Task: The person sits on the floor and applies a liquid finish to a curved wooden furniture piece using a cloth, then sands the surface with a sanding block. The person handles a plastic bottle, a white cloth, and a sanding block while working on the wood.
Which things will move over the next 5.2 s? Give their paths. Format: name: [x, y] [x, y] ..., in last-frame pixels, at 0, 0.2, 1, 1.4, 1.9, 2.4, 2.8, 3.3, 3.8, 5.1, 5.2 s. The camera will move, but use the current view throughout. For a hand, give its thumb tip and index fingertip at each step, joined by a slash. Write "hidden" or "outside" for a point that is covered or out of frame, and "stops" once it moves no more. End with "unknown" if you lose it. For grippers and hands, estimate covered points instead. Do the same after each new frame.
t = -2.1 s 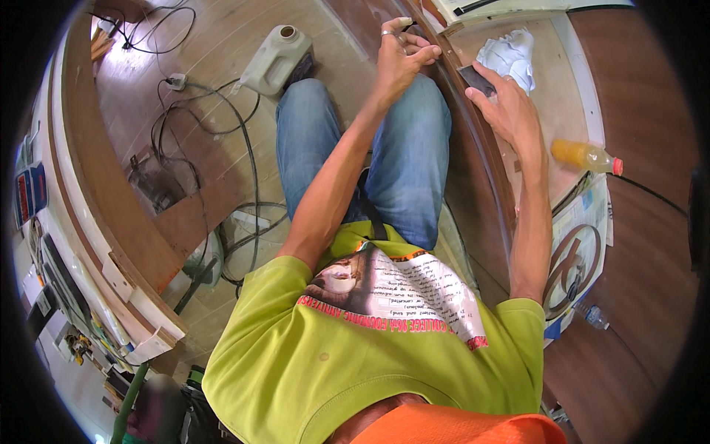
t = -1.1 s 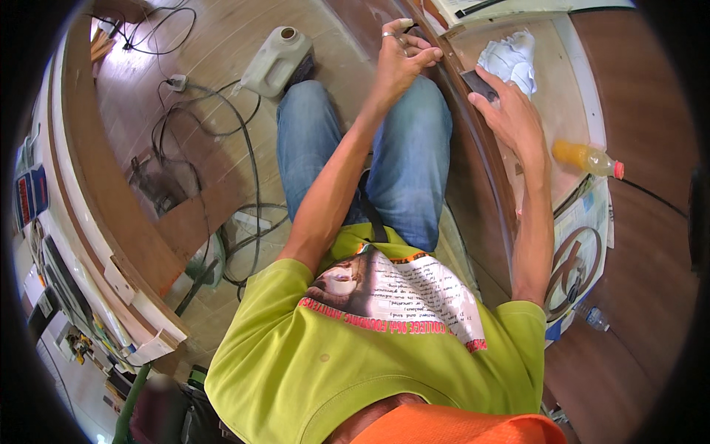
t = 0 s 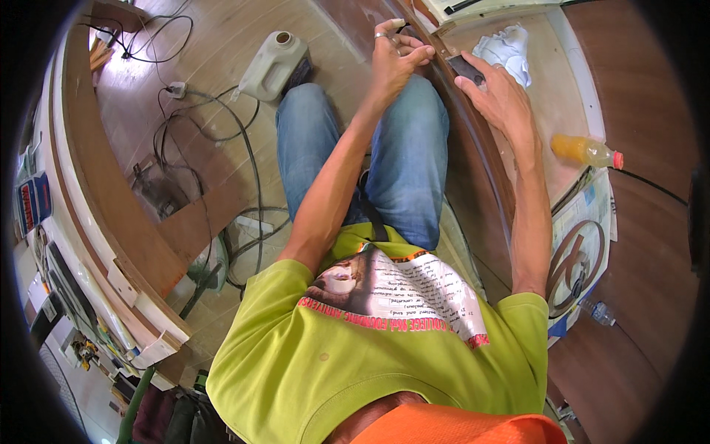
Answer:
dark flat sanding block: [466, 71] [468, 72] [478, 74] [496, 111] [442, 108] [406, 107] [416, 96] [335, 93] [324, 89] [310, 68] [309, 71]
left hand: [432, 50]/[401, 25] [436, 52]/[403, 25] [437, 44]/[399, 25] [452, 73]/[397, 28] [442, 96]/[430, 55] [398, 65]/[388, 39] [388, 59]/[373, 26] [317, 74]/[289, 43] [306, 76]/[275, 52] [125, 180]/[88, 185] [112, 197]/[80, 204]

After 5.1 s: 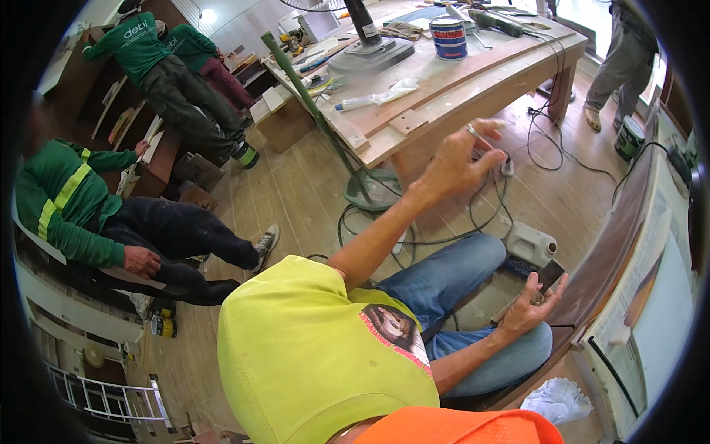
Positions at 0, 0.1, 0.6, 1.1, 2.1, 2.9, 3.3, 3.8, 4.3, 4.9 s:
dark flat sanding block: [548, 276] [546, 276] [547, 281] [546, 401] [546, 401] [548, 399] [553, 396] [551, 396] [555, 389] [556, 386]
left hand: [500, 158]/[500, 128] [488, 145]/[486, 116] [465, 108]/[460, 92] [499, 91]/[492, 79] [499, 101]/[496, 97] [503, 104]/[498, 97] stops
right hand: [536, 274]/[563, 272] [534, 275]/[559, 271] [533, 280]/[558, 271] [538, 395]/[559, 397] [539, 395]/[555, 398] [541, 393]/[559, 394] [545, 390]/[562, 390] [545, 390]/[561, 391] [546, 387]/[563, 388] [547, 385]/[564, 386]

